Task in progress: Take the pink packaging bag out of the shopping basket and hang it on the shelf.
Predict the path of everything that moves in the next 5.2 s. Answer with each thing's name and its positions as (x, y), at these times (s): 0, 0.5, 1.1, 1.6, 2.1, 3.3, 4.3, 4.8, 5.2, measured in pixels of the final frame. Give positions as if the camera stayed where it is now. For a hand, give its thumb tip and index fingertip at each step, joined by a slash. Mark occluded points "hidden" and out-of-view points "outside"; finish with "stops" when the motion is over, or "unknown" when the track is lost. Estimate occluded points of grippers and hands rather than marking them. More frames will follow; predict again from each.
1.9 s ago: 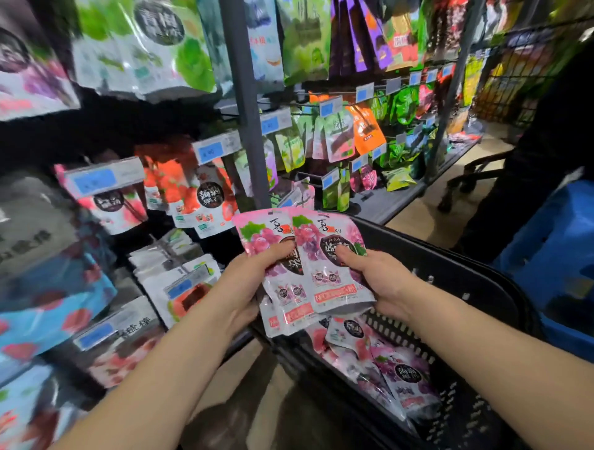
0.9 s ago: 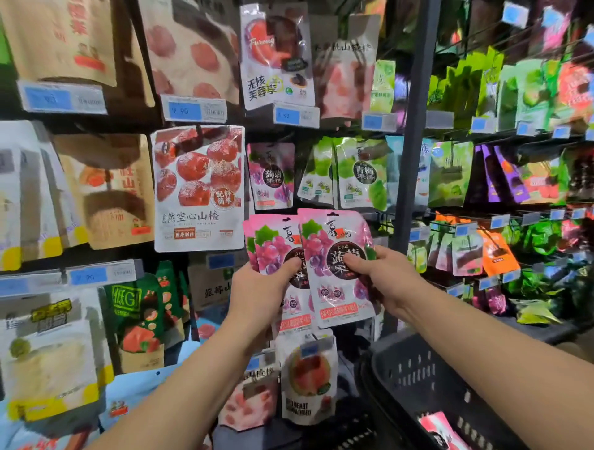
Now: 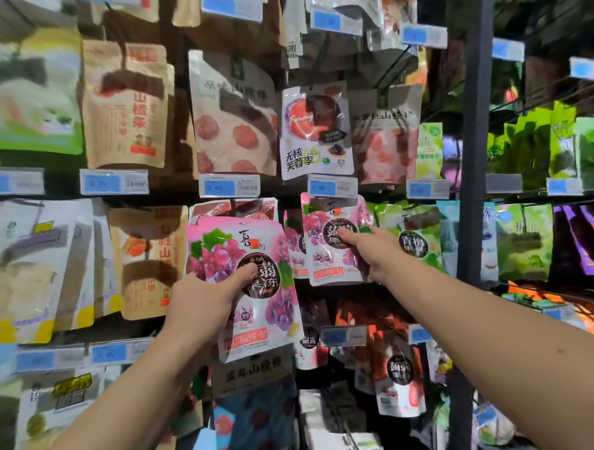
pink grape jelly pouch: (335, 238) (327, 249) (316, 241) (314, 240) (313, 237) hidden hidden hidden hidden
pink grape jelly pouch: (247, 286) (268, 281) (273, 278) (274, 275) (277, 277) (331, 243) (328, 249) (320, 244) (309, 244)
pink grape jelly pouch: hidden hidden hidden hidden hidden (264, 292) (260, 285) (248, 277) (252, 275)
left hand: (255, 264)/(246, 276) (282, 256)/(264, 277) (277, 258)/(271, 283) (281, 255)/(277, 267) (282, 259)/(279, 268) (264, 266)/(265, 292) (261, 260)/(263, 270) (250, 252)/(252, 261) (253, 250)/(255, 263)
right hand: (332, 234)/(345, 234) (327, 244)/(335, 248) (319, 259)/(325, 258) unknown

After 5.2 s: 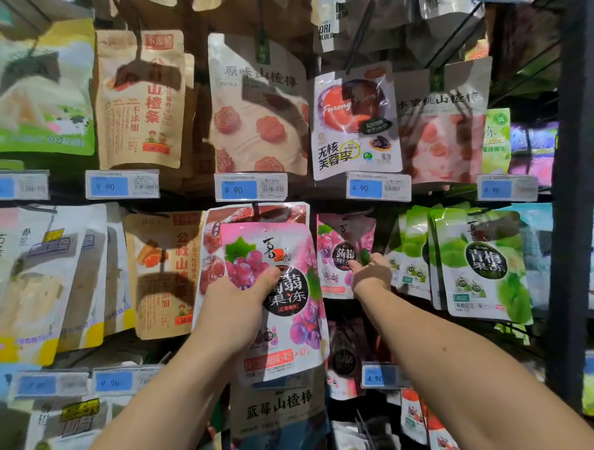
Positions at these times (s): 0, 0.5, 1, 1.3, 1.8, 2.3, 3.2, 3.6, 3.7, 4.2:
pink grape jelly pouch: (276, 299) (270, 299) (327, 299) (369, 289) (381, 256) (376, 264) (347, 253) (346, 254) (349, 253) (354, 259)
left hand: (277, 266)/(280, 284) (272, 267)/(277, 275) (327, 264)/(330, 272) (362, 265)/(348, 269) (371, 286)/(349, 246) (378, 306)/(349, 263) (343, 290)/(323, 255) (336, 291)/(323, 256) (338, 290)/(325, 260) (375, 344)/(374, 323)
right hand: (352, 253)/(358, 255) (339, 255)/(354, 262) (379, 265)/(367, 279) (385, 285)/(388, 280) (393, 253)/(399, 255) (392, 279)/(409, 248) (362, 276)/(367, 259) (362, 276)/(367, 264) (365, 280)/(366, 271) (399, 316)/(394, 325)

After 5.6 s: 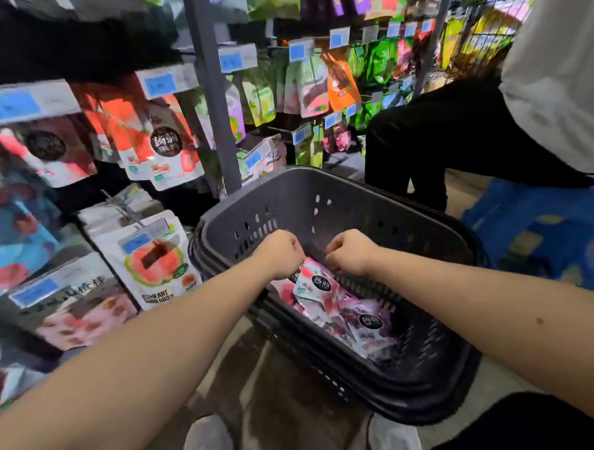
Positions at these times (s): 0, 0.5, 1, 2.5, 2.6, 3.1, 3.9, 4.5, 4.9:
pink grape jelly pouch: (367, 325) (367, 325) (362, 318) (337, 258) (330, 249) (299, 210) (286, 209) (280, 215) (268, 194)
pink grape jelly pouch: hidden hidden hidden (311, 327) (311, 327) (306, 333) (344, 296) (321, 210) (299, 210)
left hand: (293, 255)/(294, 263) (319, 267)/(315, 269) (326, 296)/(322, 298) (337, 265)/(329, 263) (329, 254)/(322, 251) (300, 217)/(303, 213) (293, 203)/(294, 203) (292, 191)/(301, 209) (309, 200)/(310, 210)
right hand: (333, 259)/(330, 265) (350, 289)/(354, 291) (361, 336)/(381, 326) (330, 278)/(331, 269) (334, 276)/(331, 264) (319, 348)/(322, 337) (348, 292)/(348, 293) (334, 214)/(325, 210) (311, 215)/(312, 211)

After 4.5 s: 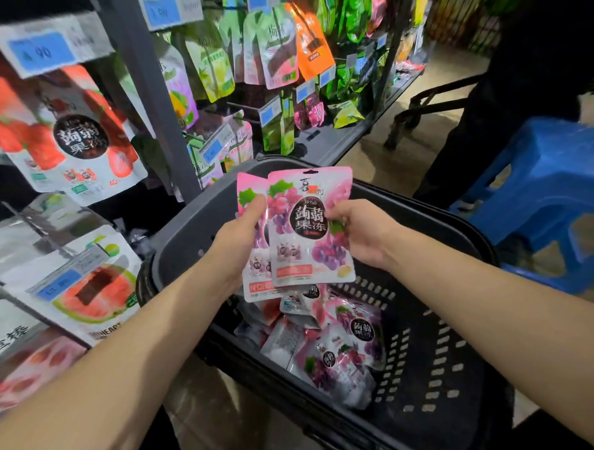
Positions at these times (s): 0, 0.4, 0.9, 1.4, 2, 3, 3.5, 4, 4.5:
pink grape jelly pouch: (257, 238) (239, 212) (221, 193) hidden hidden hidden hidden hidden hidden
pink grape jelly pouch: (311, 226) (283, 232) (267, 222) (257, 215) (250, 222) (179, 365) hidden hidden hidden
pink grape jelly pouch: (332, 366) (332, 366) (332, 366) (326, 365) (341, 270) outside hidden hidden hidden
left hand: (270, 200)/(284, 222) (294, 214)/(294, 223) (276, 213)/(267, 211) (265, 207)/(260, 207) (256, 212)/(249, 204) (163, 266)/(187, 276) unknown
right hand: (325, 224)/(312, 217) (296, 227)/(296, 220) (332, 306)/(338, 305) (340, 354)/(345, 348) (353, 262)/(350, 255) (226, 308)/(284, 260) unknown

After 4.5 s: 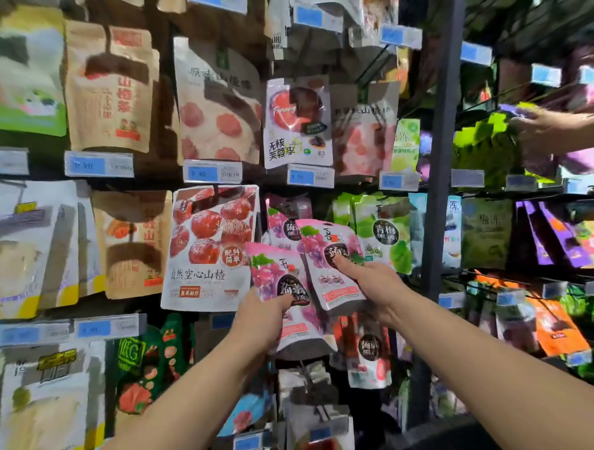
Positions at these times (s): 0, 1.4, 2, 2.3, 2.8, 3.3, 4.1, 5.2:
pink grape jelly pouch: hidden (189, 221) (200, 216) (200, 214) (198, 216) (253, 223) (247, 255) (233, 239)
pink grape jelly pouch: (288, 299) (237, 257) (241, 255) (242, 254) (240, 255) (298, 258) (308, 231) (290, 230)
pink grape jelly pouch: (334, 264) (305, 234) (291, 230) (290, 228) (289, 228) (301, 202) hidden hidden
left hand: (293, 295)/(289, 302) (236, 255)/(226, 265) (240, 254)/(236, 257) (239, 253)/(234, 257) (238, 256)/(233, 261) (296, 254)/(287, 258) (241, 239)/(244, 261) (229, 224)/(234, 237)
right hand: (329, 260)/(341, 270) (302, 239)/(317, 236) (288, 238)/(299, 239) (280, 238)/(294, 243) (288, 239)/(306, 249) (310, 257)/(309, 265) (318, 227)/(327, 231) (296, 231)/(305, 228)

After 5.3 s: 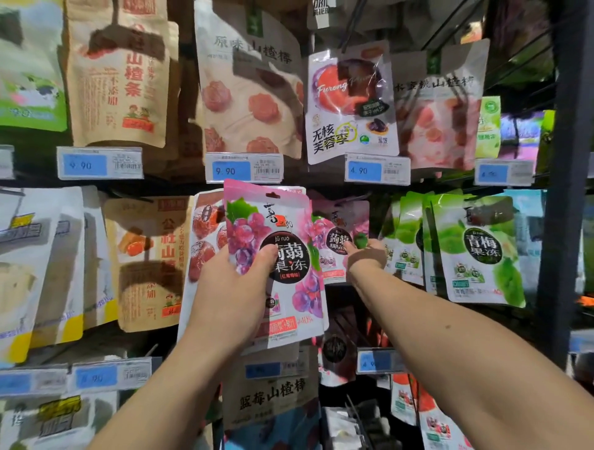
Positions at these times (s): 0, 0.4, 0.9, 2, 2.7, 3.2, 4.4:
pink grape jelly pouch: (277, 264) (337, 282) (380, 256) (370, 253) (345, 242) (339, 238) (337, 235)
pink grape jelly pouch: (339, 239) (365, 220) hidden hidden hidden hidden hidden
left hand: (271, 241)/(280, 260) (325, 264)/(323, 273) (374, 237)/(372, 245) (365, 241)/(339, 240) (343, 265)/(309, 240) (334, 265)/(309, 238) (339, 243)/(300, 253)
right hand: (349, 241)/(360, 239) (381, 243)/(370, 255) (402, 238)/(407, 245) (393, 239)/(400, 245) (368, 271)/(368, 261) (359, 262)/(357, 263) (359, 260)/(359, 261)

